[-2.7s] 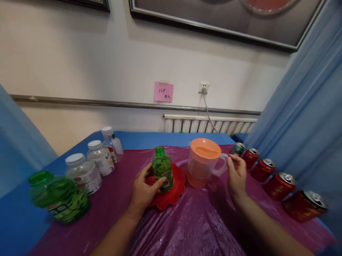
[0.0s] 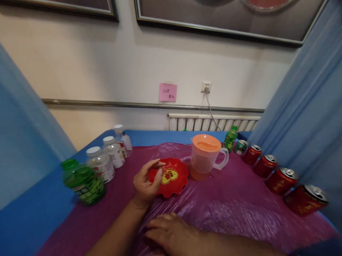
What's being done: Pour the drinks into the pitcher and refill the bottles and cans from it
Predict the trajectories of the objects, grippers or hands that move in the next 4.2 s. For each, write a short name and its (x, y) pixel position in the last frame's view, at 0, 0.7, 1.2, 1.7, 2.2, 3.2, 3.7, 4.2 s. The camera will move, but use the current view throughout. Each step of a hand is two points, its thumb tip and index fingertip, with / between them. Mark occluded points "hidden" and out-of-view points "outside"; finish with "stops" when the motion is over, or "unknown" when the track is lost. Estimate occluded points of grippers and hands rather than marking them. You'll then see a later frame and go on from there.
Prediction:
green plastic tea bottle: (84, 183) (84, 183) (84, 183) (78, 187) (164, 154) (168, 165) stops
clear pitcher with orange lid: (204, 157) (204, 157) (204, 157) (204, 157) (204, 157) (204, 145) (200, 140) (200, 139)
left hand: (161, 171)/(158, 160) (131, 160)/(129, 154) (85, 191)/(42, 194) (92, 188)/(76, 189) (167, 162)/(161, 152) (167, 172)/(163, 157) (167, 175)/(165, 158) (168, 176)/(166, 160)
right hand: outside/(143, 243) outside outside (199, 228)/(190, 220) (228, 172)/(231, 165) (210, 123)/(219, 131) (196, 119)/(209, 124) (193, 120)/(209, 123)

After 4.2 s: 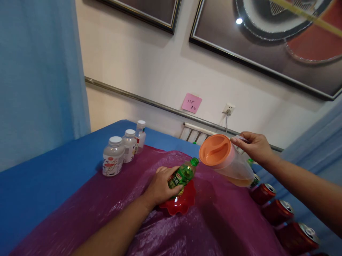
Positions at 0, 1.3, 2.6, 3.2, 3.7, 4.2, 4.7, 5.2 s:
clear pitcher with orange lid: (227, 160) (230, 159) (232, 158) stops
right hand: (230, 139)/(243, 147) (231, 137)/(245, 145) (233, 136)/(247, 144) stops

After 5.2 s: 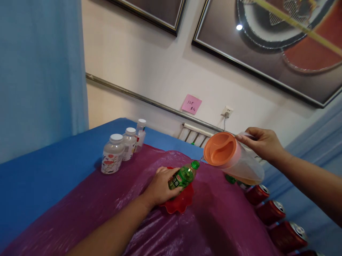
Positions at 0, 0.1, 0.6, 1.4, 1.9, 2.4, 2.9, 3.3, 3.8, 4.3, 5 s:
clear pitcher with orange lid: (234, 158) (234, 158) (234, 158) (234, 159) (233, 159) (233, 160) (233, 160) (229, 166) (218, 174) (221, 173) (221, 173)
left hand: (180, 190)/(182, 170) (180, 190)/(182, 170) (180, 190)/(182, 171) (180, 190)/(182, 171) (180, 191)/(182, 172) (180, 191)/(183, 172) (180, 191)/(183, 172) (181, 190)/(183, 172) (181, 184)/(180, 167) (181, 180)/(175, 164) (184, 189)/(182, 170)
right hand: (235, 137)/(247, 144) (234, 137)/(247, 144) (235, 137)/(247, 144) (234, 137)/(248, 145) (233, 138)/(246, 145) (233, 138)/(246, 146) (233, 139)/(247, 147) (236, 146)/(248, 156) (240, 164)/(241, 177) (247, 181)/(246, 183) (189, 189)/(194, 172)

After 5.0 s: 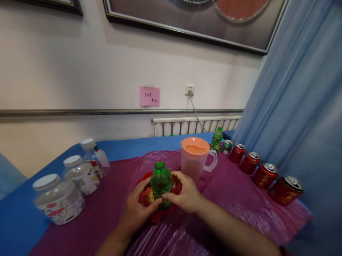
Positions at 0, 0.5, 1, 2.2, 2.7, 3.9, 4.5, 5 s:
green plastic tea bottle: (161, 186) (169, 186) (249, 149) (225, 151) stops
clear bottle with white and red label: (59, 201) (59, 201) (59, 201) (59, 201) (59, 201) (58, 205) (149, 173) (156, 182)
white bottle cap: (46, 182) (46, 182) (46, 182) (46, 182) (46, 182) (42, 187) (157, 162) (171, 179)
left hand: (160, 198)/(154, 179) (162, 201)/(156, 178) (154, 185)/(150, 175) (141, 182)/(139, 176) (123, 174)/(121, 170) (70, 205)/(49, 211) (152, 183)/(144, 167) (154, 193)/(152, 176)
right hand: (163, 197)/(165, 175) (169, 200)/(172, 178) (242, 152)/(251, 151) (203, 221)/(195, 209) outside outside (160, 236)/(156, 220) (169, 184)/(170, 179)

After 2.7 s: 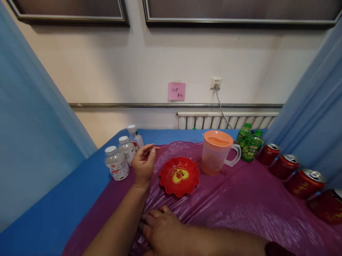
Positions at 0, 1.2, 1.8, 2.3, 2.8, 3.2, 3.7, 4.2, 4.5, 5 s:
clear pitcher with orange lid: (215, 152) (215, 152) (215, 152) (215, 152) (215, 152) (215, 152) (215, 152) (215, 152) (213, 151) (211, 144)
clear bottle with white and red label: (117, 164) (115, 164) (173, 153) (178, 162) (180, 164) (181, 165) (175, 161) (176, 160) (177, 162) (179, 165)
white bottle cap: (111, 150) (108, 151) (180, 146) (191, 161) (193, 165) (196, 168) (209, 186) (210, 196) stops
left hand: (155, 148)/(153, 146) (122, 165)/(112, 166) (175, 161)/(170, 147) (177, 169)/(175, 155) (177, 171)/(178, 155) (178, 171)/(181, 157) (176, 168)/(171, 154) (176, 166)/(171, 154) (175, 168)/(171, 155) (178, 172)/(175, 159)
right hand: outside/(140, 232) outside/(148, 252) (180, 197)/(178, 186) (189, 164)/(190, 160) (194, 171)/(190, 153) (196, 172)/(192, 161) (210, 188)/(208, 183) (231, 161)/(238, 156) (231, 145)/(231, 154) (223, 124)/(233, 132)

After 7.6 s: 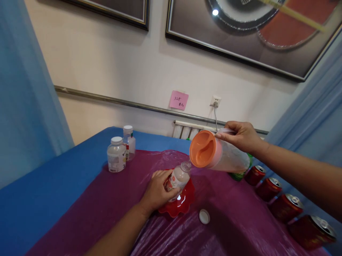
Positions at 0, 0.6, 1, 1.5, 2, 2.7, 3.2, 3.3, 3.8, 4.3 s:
right hand: (215, 135)/(229, 138) (217, 133)/(233, 136) stops

